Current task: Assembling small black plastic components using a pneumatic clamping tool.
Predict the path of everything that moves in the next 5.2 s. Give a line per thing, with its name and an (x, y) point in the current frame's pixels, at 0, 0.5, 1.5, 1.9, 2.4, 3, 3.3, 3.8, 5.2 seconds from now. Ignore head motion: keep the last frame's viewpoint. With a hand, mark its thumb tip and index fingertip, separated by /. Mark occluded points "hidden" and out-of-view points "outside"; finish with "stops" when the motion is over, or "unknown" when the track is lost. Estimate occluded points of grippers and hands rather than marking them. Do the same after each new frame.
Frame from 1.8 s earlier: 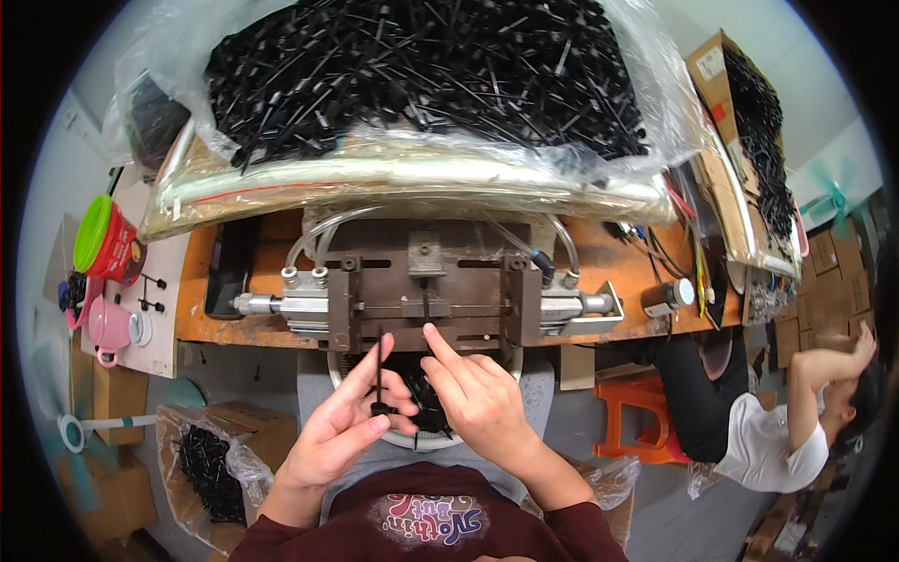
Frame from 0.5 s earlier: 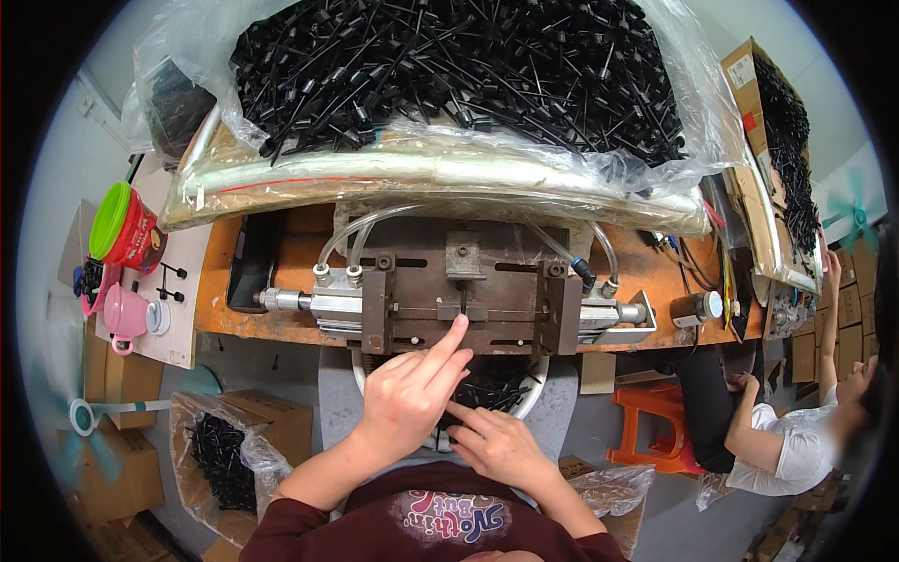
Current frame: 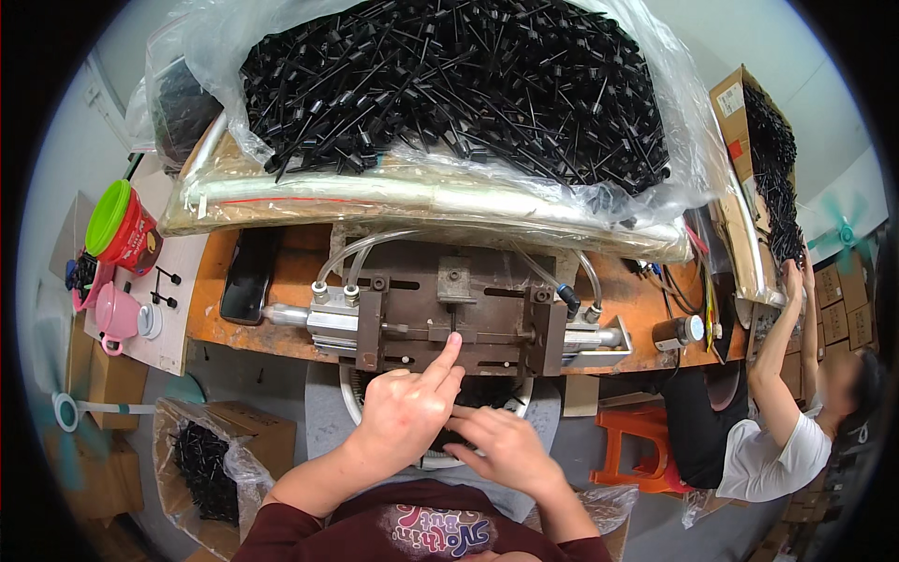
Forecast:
bunch of black plastic wands: hidden hidden (549, 68) (587, 173) (585, 333) (573, 383) (556, 382) (545, 391) (518, 429)
black plastic wand with cap: hidden hidden hidden hidden (468, 406) (457, 328) (452, 325) hidden hidden
black plastic wand with cap: hidden hidden hidden hidden hidden hidden hidden (479, 395) (447, 363)
left hand: (448, 393)/(451, 374) (454, 461)/(456, 441) (450, 476)/(456, 447) (414, 406)/(404, 358) (452, 454)/(460, 432) (449, 395)/(453, 376) (447, 394)/(450, 373) (461, 437)/(471, 415) (439, 433)/(442, 412)
right hand: (454, 446)/(456, 425) (520, 130)/(530, 111) (522, 89)/(540, 104) (555, 173)/(542, 176) (569, 324)/(559, 324) (546, 383)/(545, 380) (526, 384)/(523, 386) (510, 390)/(497, 377) (505, 418)/(518, 394)

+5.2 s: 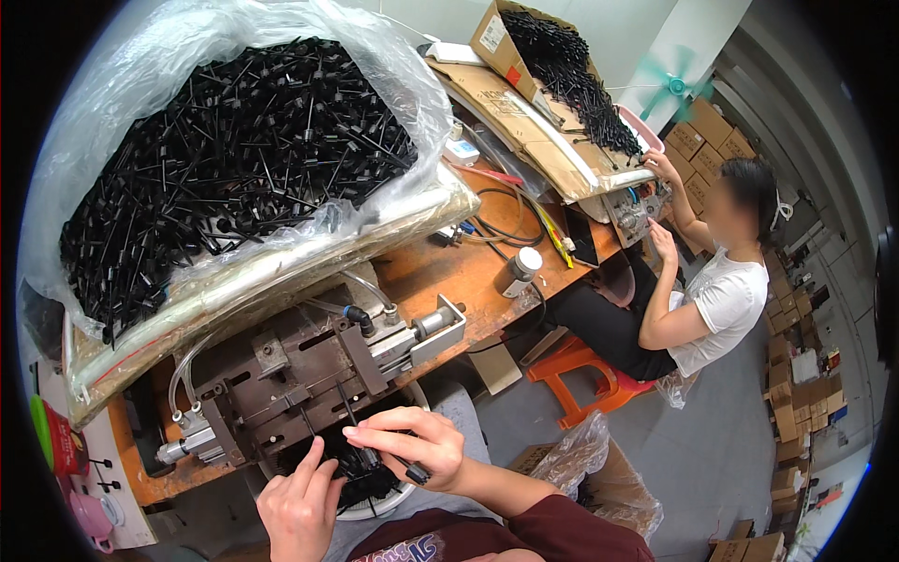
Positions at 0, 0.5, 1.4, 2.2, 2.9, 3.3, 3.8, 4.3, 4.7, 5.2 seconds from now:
bunch of black plastic wands: (382, 452) (364, 496) hidden hidden hidden hidden hidden hidden hidden hidden
black plastic wand with cap: (350, 416) (326, 442) (277, 433) (293, 392) (290, 387) (291, 402) hidden hidden hidden hidden
black plastic wand with cap: hidden hidden (390, 454) (366, 435) (362, 421) (353, 442) (297, 395) (290, 396) (281, 390) (270, 391)
left hand: (342, 485)/(329, 467) (354, 497)/(326, 476) (317, 487)/(298, 469) (325, 449)/(315, 435) (320, 446)/(309, 433) (327, 463)/(314, 451) (367, 506)/(359, 494) (385, 518)/(359, 490) (376, 519)/(350, 500) (374, 514)/(353, 496)
right hand: (372, 447)/(352, 425) (353, 486)/(335, 461) (413, 514)/(361, 455) (362, 488)/(366, 462) (357, 472)/(367, 445) (352, 478)/(357, 457) (334, 456)/(325, 441) (330, 463)/(309, 438) (317, 458)/(307, 436) (297, 456)/(300, 442)

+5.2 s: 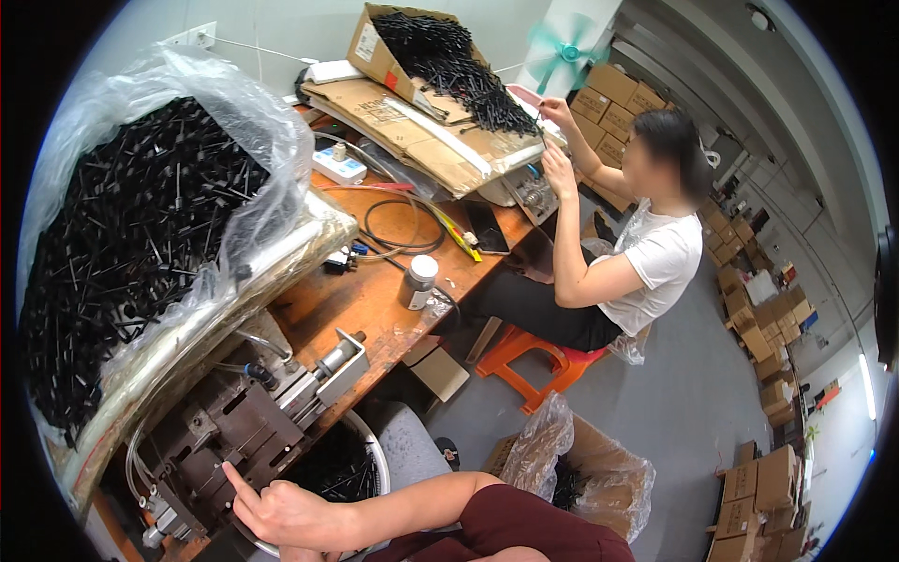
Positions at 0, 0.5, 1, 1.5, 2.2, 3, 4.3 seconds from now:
black plastic wand with cap: (218, 455) (218, 453) (224, 443) (220, 446) (238, 454) hidden hidden
left hand: (355, 550)/(331, 538) (349, 543)/(329, 531) (350, 540)/(336, 528) (357, 543)/(337, 529) (370, 547)/(356, 529) (323, 555)/(315, 546) outside/(294, 554)
right hand: (261, 513)/(259, 499) (257, 513)/(257, 498) (256, 502)/(257, 485) (255, 504)/(256, 490) (291, 506)/(267, 490) (344, 529)/(324, 522) (174, 294)/(170, 251)

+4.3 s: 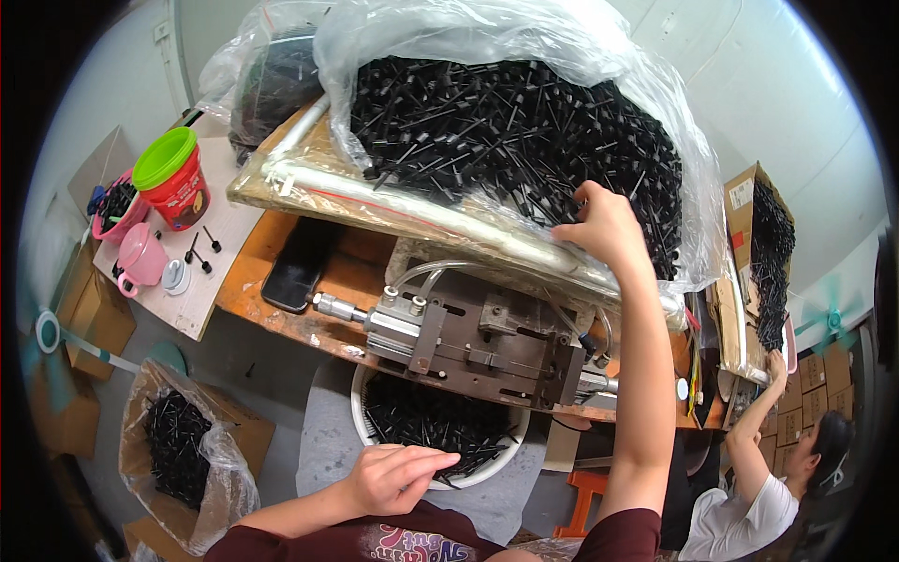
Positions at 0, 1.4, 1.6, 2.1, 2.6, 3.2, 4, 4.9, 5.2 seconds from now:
bunch of black plastic wands: (573, 214) (512, 369) (489, 416) (551, 412) (564, 423) (555, 447) hidden hidden hidden
black plastic wand with cap: hidden hidden hidden (487, 371) (499, 357) (488, 349) (489, 365) hidden hidden
black plastic wand with cap: hidden hidden hidden hidden hidden hidden (509, 451) (486, 353) (485, 376)
black plastic wand with cap: hidden hidden hidden hidden hidden hidden (545, 397) (596, 422) (515, 383)
left hand: (424, 464)/(446, 454) (454, 430)/(447, 348) (444, 449)/(457, 417) (466, 436)/(475, 415) (470, 417)/(479, 401) (462, 410)/(472, 393) (489, 479)/(514, 433) (469, 412)/(473, 394) (466, 447)/(469, 421)
right hand: (562, 226)/(580, 199) (553, 364)/(547, 347) (513, 427)/(507, 407) (551, 427)/(558, 405) (558, 433)/(564, 418) (549, 441)/(563, 429) (535, 427)/(540, 421) (548, 440)/(585, 426) (500, 419)/(511, 401)

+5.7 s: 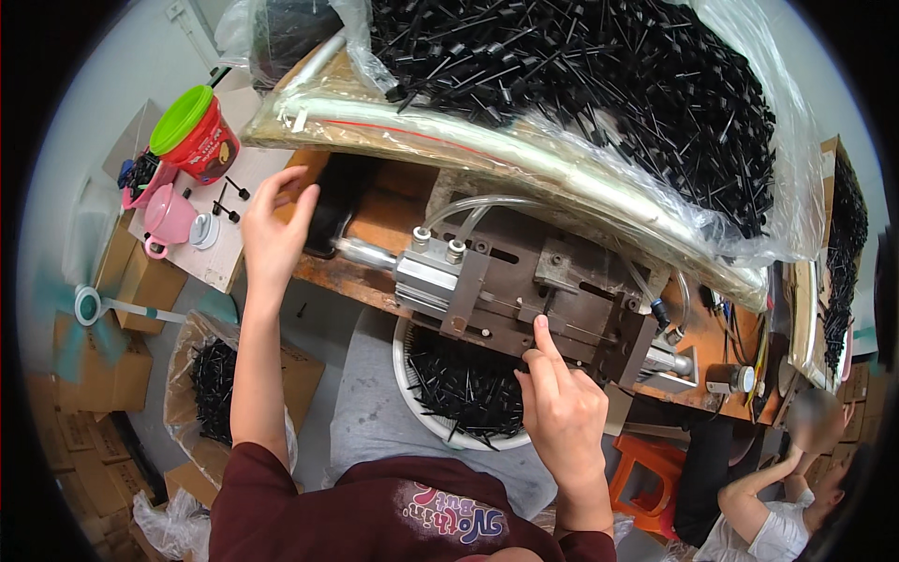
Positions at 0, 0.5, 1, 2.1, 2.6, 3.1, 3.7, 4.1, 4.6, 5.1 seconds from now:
black plastic wand with cap: (546, 306) (535, 351) hidden hidden hidden hidden hidden hidden hidden hidden
black plastic wand with cap: hidden hidden hidden (581, 323) (633, 351) (613, 392) (539, 321) (544, 302) (544, 302) hidden
bunch of black plastic wands: hidden hidden hidden hidden hidden hidden hidden (659, 146) (703, 121) (576, 339)
left hand: (311, 187)/(302, 172) (364, 195)/(321, 162) (293, 219)/(290, 202) (535, 403)/(543, 373) (511, 385)/(531, 367) (509, 378)/(526, 360) (513, 395)/(528, 371) (517, 378)/(527, 360) (513, 376)/(524, 361) (540, 388)/(552, 319)
right hand: (526, 375)/(534, 367) (524, 414)/(541, 391) (650, 168)/(654, 136) (547, 396)/(557, 354) (637, 377)/(693, 353) (653, 384)/(678, 343) (714, 186)/(712, 161) (672, 171)/(655, 123) (688, 140)/(691, 119) (592, 342)/(592, 315)

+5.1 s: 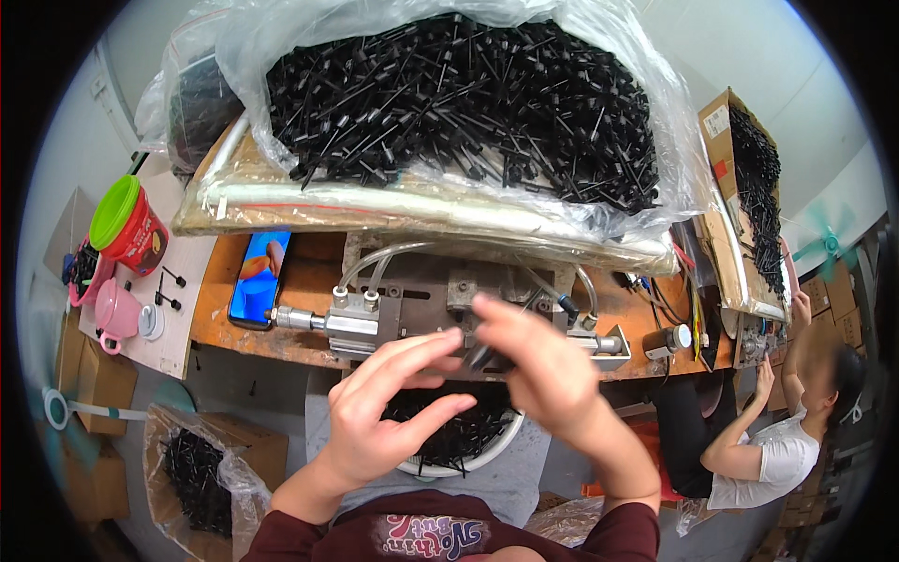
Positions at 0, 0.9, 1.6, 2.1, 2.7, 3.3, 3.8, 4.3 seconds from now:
bunch of black plastic wands: (485, 348) (554, 390) (509, 383) (539, 403) hidden hidden hidden hidden
black plastic wand with cap: hidden hidden hidden (460, 336) (445, 367) (441, 400) (462, 431) (470, 446)
left hand: (467, 398)/(456, 337) (455, 406)/(459, 385) (495, 439)/(493, 414) (454, 403)/(455, 383) (445, 427)/(443, 403) (436, 453)/(431, 428) (447, 480)/(447, 460) (448, 502)/(452, 486)
right hand: (502, 347)/(491, 325) (539, 383)/(558, 361) (485, 408)/(484, 379) (508, 405)/(531, 368) (456, 406)/(464, 385) (455, 387)/(457, 370) (482, 395)/(462, 400) (499, 405)/(472, 421)

